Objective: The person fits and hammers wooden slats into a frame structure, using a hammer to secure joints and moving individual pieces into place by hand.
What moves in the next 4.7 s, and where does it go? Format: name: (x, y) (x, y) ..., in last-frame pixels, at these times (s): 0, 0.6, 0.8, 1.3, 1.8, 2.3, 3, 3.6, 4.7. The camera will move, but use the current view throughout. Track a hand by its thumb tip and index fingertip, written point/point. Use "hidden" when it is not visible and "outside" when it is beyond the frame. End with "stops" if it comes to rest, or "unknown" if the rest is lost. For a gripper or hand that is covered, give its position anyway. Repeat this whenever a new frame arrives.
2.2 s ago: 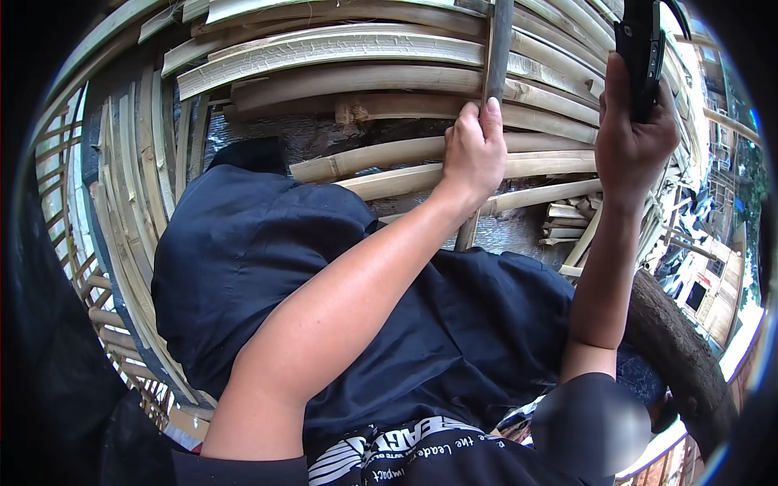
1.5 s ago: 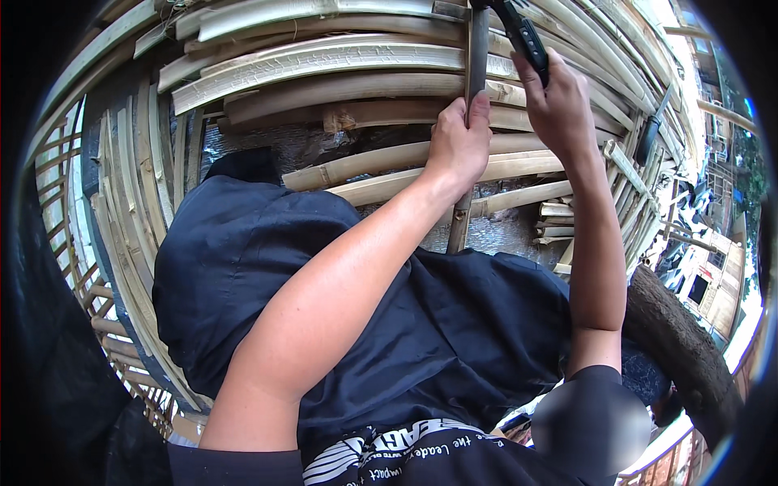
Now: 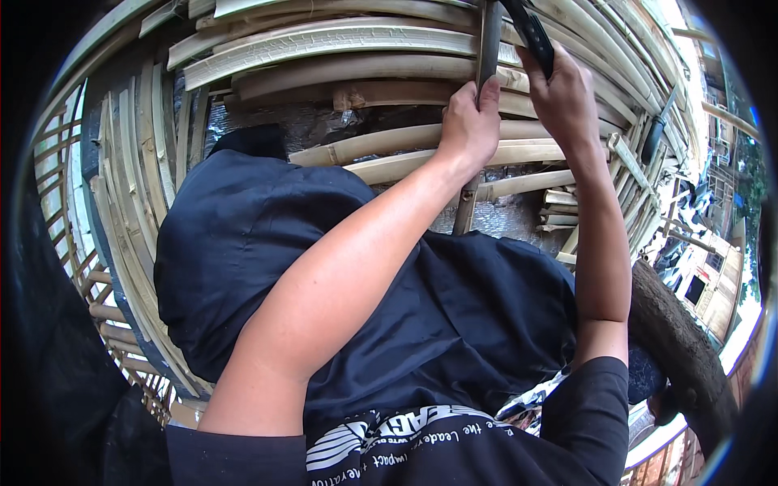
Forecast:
black claw hammer: (528, 27) (563, 22) (532, 12) (548, 20) (569, 23) (597, 30) (701, 239) (598, 80) (666, 14)
nailed bamboo slat frame: (485, 78) (483, 71) (480, 68) (480, 69) (483, 75) (484, 76) (484, 100) (489, 102) (554, 103)
left hand: (495, 72)/(487, 100) (494, 78)/(484, 105) (495, 76)/(485, 105) (493, 79)/(483, 108) (495, 81)/(483, 111) (495, 74)/(483, 103) (477, 58)/(500, 81) (472, 87)/(463, 90) outside
right hand: (541, 41)/(550, 47) (543, 47)/(547, 56) (536, 33)/(545, 46) (540, 38)/(552, 49) (540, 33)/(552, 44) (560, 37)/(569, 48) (681, 263)/(654, 261) (562, 94)/(561, 112) outside

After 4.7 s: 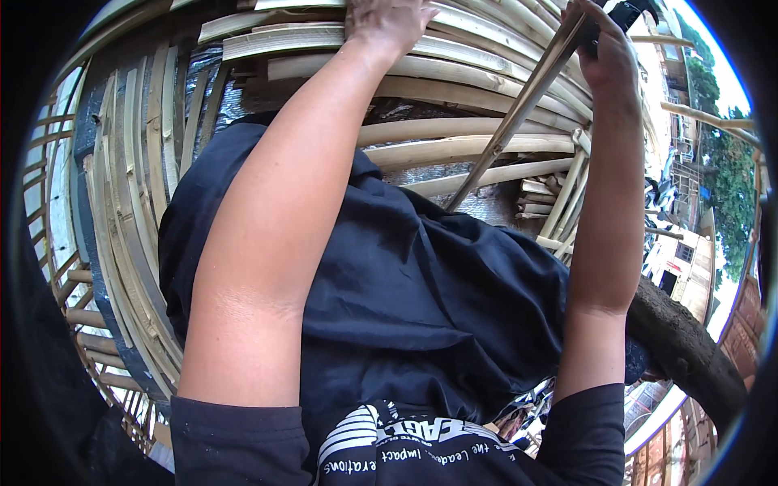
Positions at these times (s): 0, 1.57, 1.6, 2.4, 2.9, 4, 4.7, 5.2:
black claw hammer: (617, 22) (699, 169) (699, 172) (697, 169) (712, 206) (650, 205) (568, 175) (542, 163)
nailed bamboo slat frame: (525, 103) (624, 177) (623, 180) (622, 180) (651, 200) (598, 88) (444, 98) (446, 89)
left hand: (434, 9)/outside (417, 9)/outside (418, 8)/outside (417, 7)/outside (518, 67)/(523, 40) (576, 112)/(588, 67) (428, 110)/(439, 88) (430, 98)/(447, 81)
right hand: (583, 7)/(575, 7) (689, 165)/(676, 133) (692, 170)/(679, 137) (703, 178)/(687, 136) (712, 216)/(704, 162) (640, 202)/(625, 198) (553, 182)/(547, 194) (526, 175)/(521, 184)

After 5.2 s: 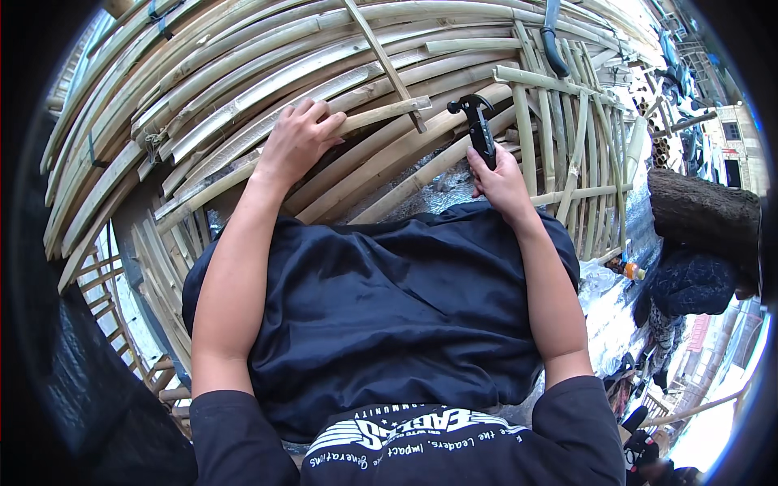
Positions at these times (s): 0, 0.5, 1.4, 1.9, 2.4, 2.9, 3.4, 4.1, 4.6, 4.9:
black claw hammer: (479, 128) (481, 127) (473, 130) (476, 129) (469, 134) (466, 134) (446, 116) (427, 87) (436, 89) (396, 94)
nailed bamboo slat frame: (345, 124) (317, 97) (282, 94) (280, 97) (310, 97) (317, 96) (324, 92) (323, 93) (325, 91) (328, 88)
left hand: (337, 140)/(341, 117) (308, 115)/(309, 93) (267, 115)/(266, 89) (258, 122)/(259, 97) (304, 109)/(307, 89) (311, 106)/(317, 85) (319, 103)/(325, 78) (322, 100)/(329, 76) stops
right hand: (466, 150)/(472, 159) (467, 148)/(475, 160) (463, 153)/(469, 166) (466, 151)/(471, 164) (462, 156)/(467, 165) (461, 156)/(467, 166) (443, 138)/(456, 145) (412, 110)/(427, 114) (404, 111)/(419, 113) (392, 110)/(407, 116)

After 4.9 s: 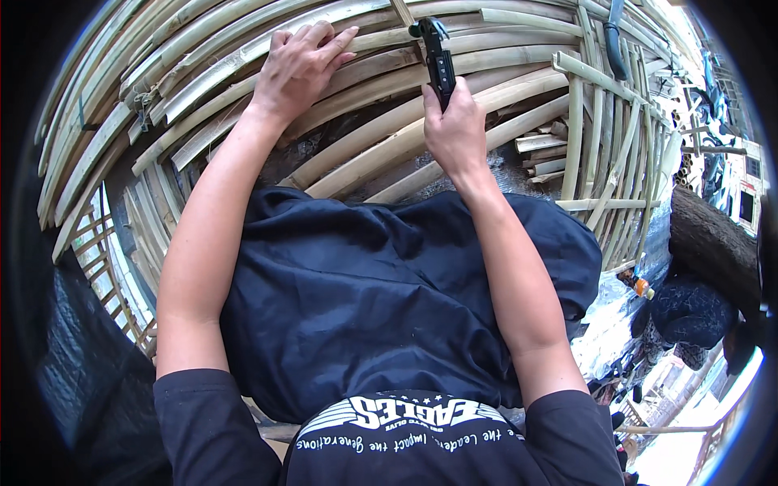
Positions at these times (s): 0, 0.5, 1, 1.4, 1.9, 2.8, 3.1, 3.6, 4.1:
black claw hammer: (439, 61) (444, 58) (477, 60) (476, 61) (486, 63) (443, 60) (458, 62) (491, 67) (463, 62)
right hand: (432, 80)/(448, 88) (433, 84)/(451, 90) (435, 83)/(454, 92) (434, 83)/(453, 87) (449, 77)/(464, 85) (441, 80)/(457, 94) stops

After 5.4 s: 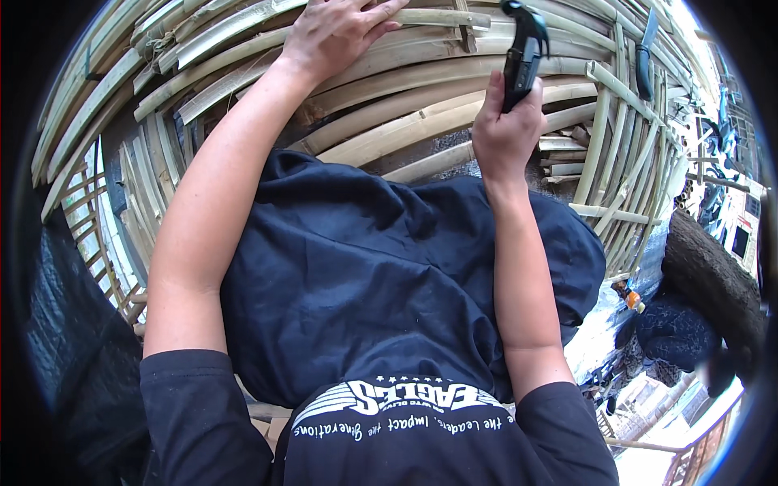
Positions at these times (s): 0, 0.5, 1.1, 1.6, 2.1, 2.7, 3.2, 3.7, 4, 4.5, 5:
black claw hammer: (523, 56) (532, 55) (520, 38) (588, 50) (592, 52) (574, 44) (565, 40) (669, 83) (739, 192) (728, 278) (726, 296)
nailed bamboo slat frame: (404, 17) (403, 10) (396, 9) outside outside hidden hidden hidden hidden (564, 400) (563, 403)
left hand: (397, 25)/outside (395, 22)/outside (388, 21)/outside outside outside unknown
right hand: (481, 67)/(494, 84) (483, 63)/(497, 81) (498, 52)/(505, 77) (566, 56)/(547, 74) (570, 53)/(555, 74) (552, 50)/(537, 70) (543, 47)/(529, 68) (642, 81)/(611, 89) (725, 184)/(697, 146) (719, 282)/(705, 221) (721, 298)/(710, 239)

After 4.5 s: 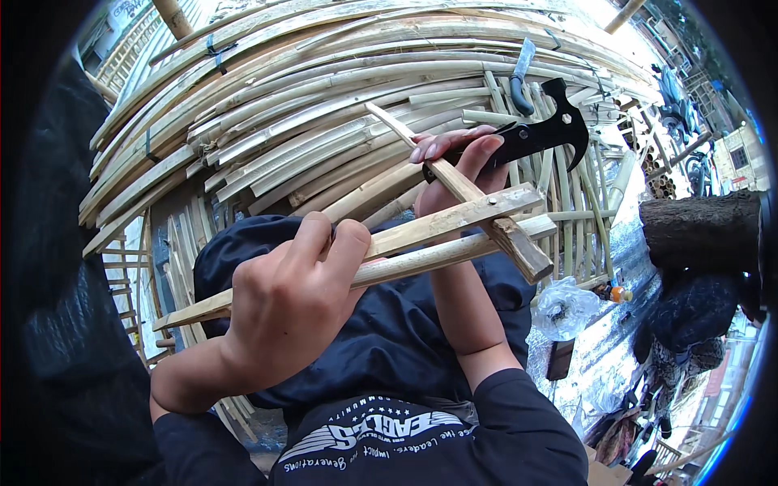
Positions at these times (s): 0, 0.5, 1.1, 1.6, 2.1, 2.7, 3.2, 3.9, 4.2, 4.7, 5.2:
black claw hammer: (529, 137) (527, 144) (528, 144) (531, 134) (502, 81) (401, 75) (400, 92) (414, 138) (412, 148) (420, 157) (405, 139)
nailed bamboo slat frame: (389, 252) (396, 260) (399, 252) (390, 245) (349, 178) (304, 134) (322, 117) (321, 134) (326, 139) (337, 139) (325, 121)
left hand: (360, 266)/(353, 241) (349, 257)/(353, 242) (369, 264)/(364, 236) (359, 273)/(352, 223) (340, 219)/(317, 186) (323, 138)/(317, 153) (337, 116)/(327, 122) (330, 134)/(323, 132) (335, 142)/(330, 133) (344, 142)/(343, 128) (333, 124)/(331, 104)
right hand: (498, 141)/(462, 128) (512, 147)/(466, 131) (513, 144)/(471, 131) (508, 139)/(466, 134) (460, 106)/(459, 115) (386, 93)/(398, 111) (389, 102)/(398, 118) (407, 148)/(417, 163) (405, 159)/(421, 170) (409, 168)/(426, 180) (395, 150)/(410, 162)

